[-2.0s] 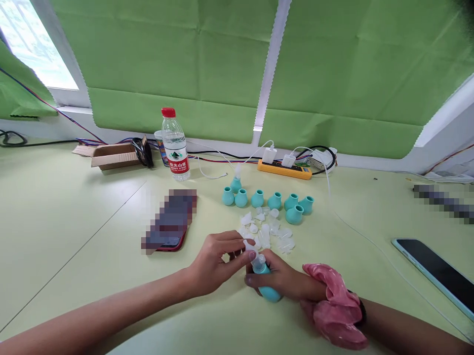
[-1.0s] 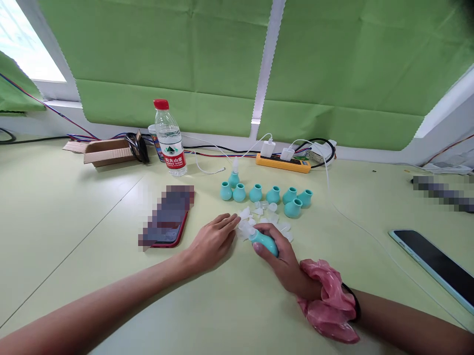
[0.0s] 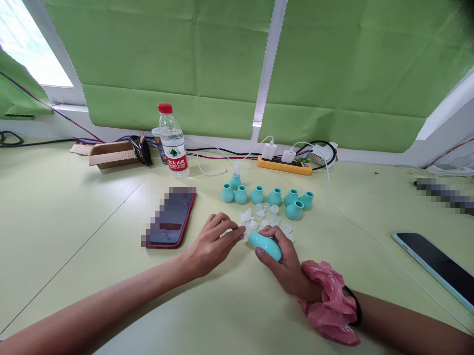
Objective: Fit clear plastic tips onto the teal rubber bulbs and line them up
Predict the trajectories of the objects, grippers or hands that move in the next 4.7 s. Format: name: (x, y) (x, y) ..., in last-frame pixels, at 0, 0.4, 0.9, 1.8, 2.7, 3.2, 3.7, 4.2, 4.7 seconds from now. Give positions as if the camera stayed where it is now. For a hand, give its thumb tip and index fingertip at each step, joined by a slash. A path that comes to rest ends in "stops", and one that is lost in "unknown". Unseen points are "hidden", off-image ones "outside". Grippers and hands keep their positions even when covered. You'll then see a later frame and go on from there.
teal rubber bulb: (267, 247) (267, 247) (266, 241) (269, 242) (259, 261) (259, 280) (255, 275) (266, 229) (318, 173)
clear plastic tube: (248, 234) (247, 234) (246, 230) (250, 225) (236, 255) (237, 255) (234, 228) hidden hidden
left hand: (240, 236)/(247, 232) (237, 242)/(241, 240) (234, 226)/(235, 229) (233, 223)/(236, 220) (249, 253)/(239, 258) (246, 239)/(230, 261) (235, 233)/(239, 218) (244, 248)/(252, 224) (241, 253)/(256, 237)
right hand: (257, 248)/(261, 240) (255, 248)/(260, 239) (258, 240)/(261, 238) (263, 239)/(263, 234) (246, 264)/(243, 254) (249, 289)/(246, 279) (243, 284)/(242, 271) (256, 232)/(255, 218) (310, 173)/(312, 171)

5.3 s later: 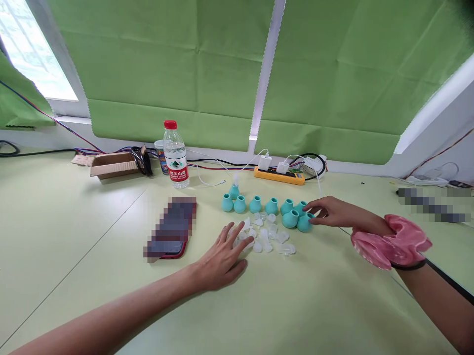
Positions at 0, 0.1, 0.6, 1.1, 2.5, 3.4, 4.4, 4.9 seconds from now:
teal rubber bulb: (234, 192) (234, 192) (232, 194) (237, 204) (232, 259) (233, 257) (239, 265) (240, 267)
frosted white nozzle tip: (236, 177) (236, 177) (244, 178) (256, 180) (237, 232) (241, 230) hidden hidden
clear plastic tube: (235, 183) (235, 183) (240, 185) (249, 187) (233, 236) (232, 234) (246, 257) (250, 248)
left hand: (244, 261)/(256, 240) (244, 261)/(255, 240) (242, 264)/(252, 237) (228, 247)/(223, 227) (240, 239)/(233, 235) (239, 239)/(237, 233) (251, 271)/(249, 265) (251, 276)/(249, 267)
right hand: (310, 219)/(302, 213) (307, 211)/(302, 203) (229, 185)/(236, 183) (241, 187)/(244, 192) (241, 237)/(242, 232) (248, 234)/(246, 237) (240, 244)/(254, 259) (243, 228)/(253, 248)

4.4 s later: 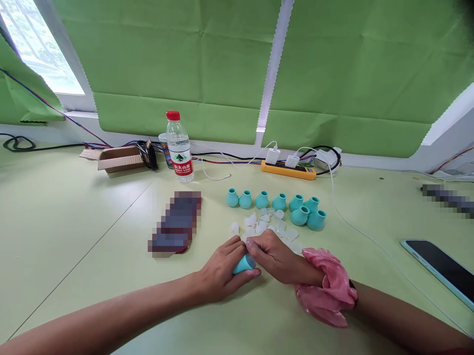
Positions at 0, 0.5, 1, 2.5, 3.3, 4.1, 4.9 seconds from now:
teal rubber bulb: (244, 264) (245, 268) (227, 215) (233, 209) stops
clear plastic tube: (252, 257) (257, 247) (259, 256) hidden hidden hidden hidden
left hand: (258, 273)/(255, 266) (257, 279)/(255, 268) (231, 212)/(231, 203) (255, 264)/(262, 233) (247, 259)/(262, 238) (243, 256)/(253, 235) (252, 259)/(263, 243)
right hand: (245, 243)/(261, 260) (249, 226)/(259, 247) (248, 260)/(269, 253) (260, 244)/(252, 221) (265, 238)/(254, 229) (265, 245)/(258, 236) (266, 243)/(264, 238)

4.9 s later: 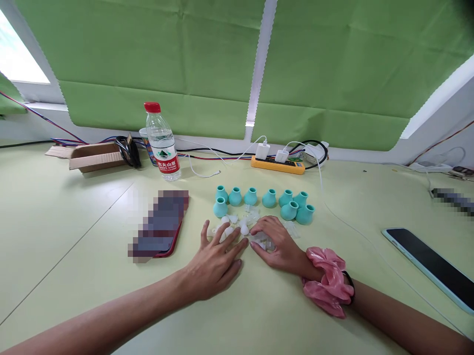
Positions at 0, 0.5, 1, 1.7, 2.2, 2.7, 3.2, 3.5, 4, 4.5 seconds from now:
small translucent valve cap: hidden (260, 229) (249, 255) (245, 250) (246, 245) (247, 243) (245, 242) (245, 244) stops
left hand: (240, 260)/(251, 242) (238, 258)/(249, 242) (234, 245)/(240, 240) (238, 249)/(244, 246) (240, 248)/(245, 248) (237, 250)/(248, 246) (237, 247)/(246, 241) (238, 247)/(242, 240) (240, 249)/(244, 242) (240, 255)/(251, 245)
right hand: (254, 242)/(252, 238) (262, 236)/(261, 225) (250, 262)/(248, 258) (249, 257)/(241, 248) (248, 251)/(244, 242) (247, 249)/(245, 239) (248, 248)/(242, 236) (247, 251)/(241, 240) (247, 252)/(241, 240) (249, 250)/(246, 242)

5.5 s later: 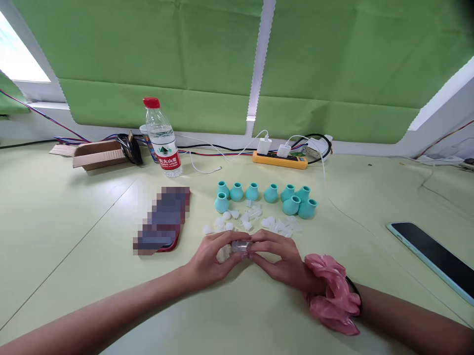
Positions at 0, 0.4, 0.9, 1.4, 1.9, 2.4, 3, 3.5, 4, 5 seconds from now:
teal rubber bulb: (221, 203) (221, 203) (221, 203) (221, 203) (221, 203) (221, 203) (221, 203) (221, 203) (222, 201) (227, 250)
small translucent valve cap: (249, 247) (246, 247) (245, 249) (247, 245) (245, 249) (249, 245) (257, 239) (254, 250) (244, 271) (244, 243)
clear plastic tube: (239, 247) (237, 248) (236, 250) (239, 244) (238, 247) (241, 243) (248, 237) (247, 252) (235, 271) (253, 243)
left hand: (245, 255)/(250, 239) (245, 257)/(247, 238) (247, 258)/(250, 247) (249, 256)/(249, 241) (248, 258)/(249, 248) (241, 251)/(242, 231) (236, 246)/(244, 221) (237, 237)/(239, 212) (225, 220)/(229, 198) (244, 254)/(243, 240)
right hand: (251, 256)/(247, 255) (251, 256)/(243, 251) (253, 257)/(244, 253) (253, 251)/(247, 246) (253, 255)/(246, 253) (254, 252)/(249, 244) (258, 247)/(255, 238) (256, 254)/(250, 242) (241, 281)/(231, 269) (253, 253)/(250, 240)

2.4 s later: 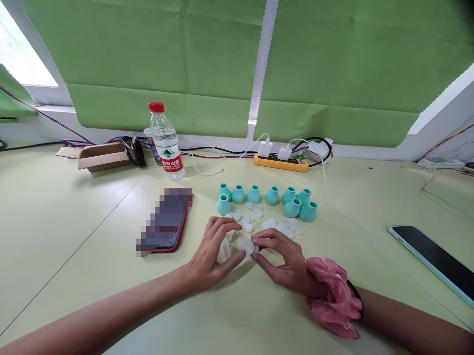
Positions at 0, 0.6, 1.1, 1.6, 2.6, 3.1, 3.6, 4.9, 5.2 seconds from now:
teal rubber bulb: (223, 205) (223, 205) (223, 205) (224, 203) (229, 251) (232, 255) (236, 258) (227, 246) (224, 245)
small translucent valve cap: (251, 247) (259, 240) (256, 251) (246, 272) (246, 244) (246, 249) (246, 253) (239, 239) (237, 238)
clear plastic tube: (244, 245) (250, 238) (249, 253) (237, 272) (255, 244) (253, 249) (252, 252) (247, 236) (244, 235)
left hand: (243, 252)/(245, 232) (238, 248)/(246, 223) (239, 238)/(241, 214) (227, 222)/(231, 201) (246, 255)/(245, 241) (245, 259)/(244, 244) (247, 261)/(244, 246) (241, 248)/(238, 237) (240, 246)/(238, 236)
right hand: (256, 253)/(251, 245) (260, 248)/(257, 240) (257, 255)/(252, 244) (244, 282)/(234, 270) (255, 254)/(252, 242) (252, 255)/(250, 251) (249, 255)/(258, 264) (264, 235)/(253, 232) (260, 235)/(256, 227)

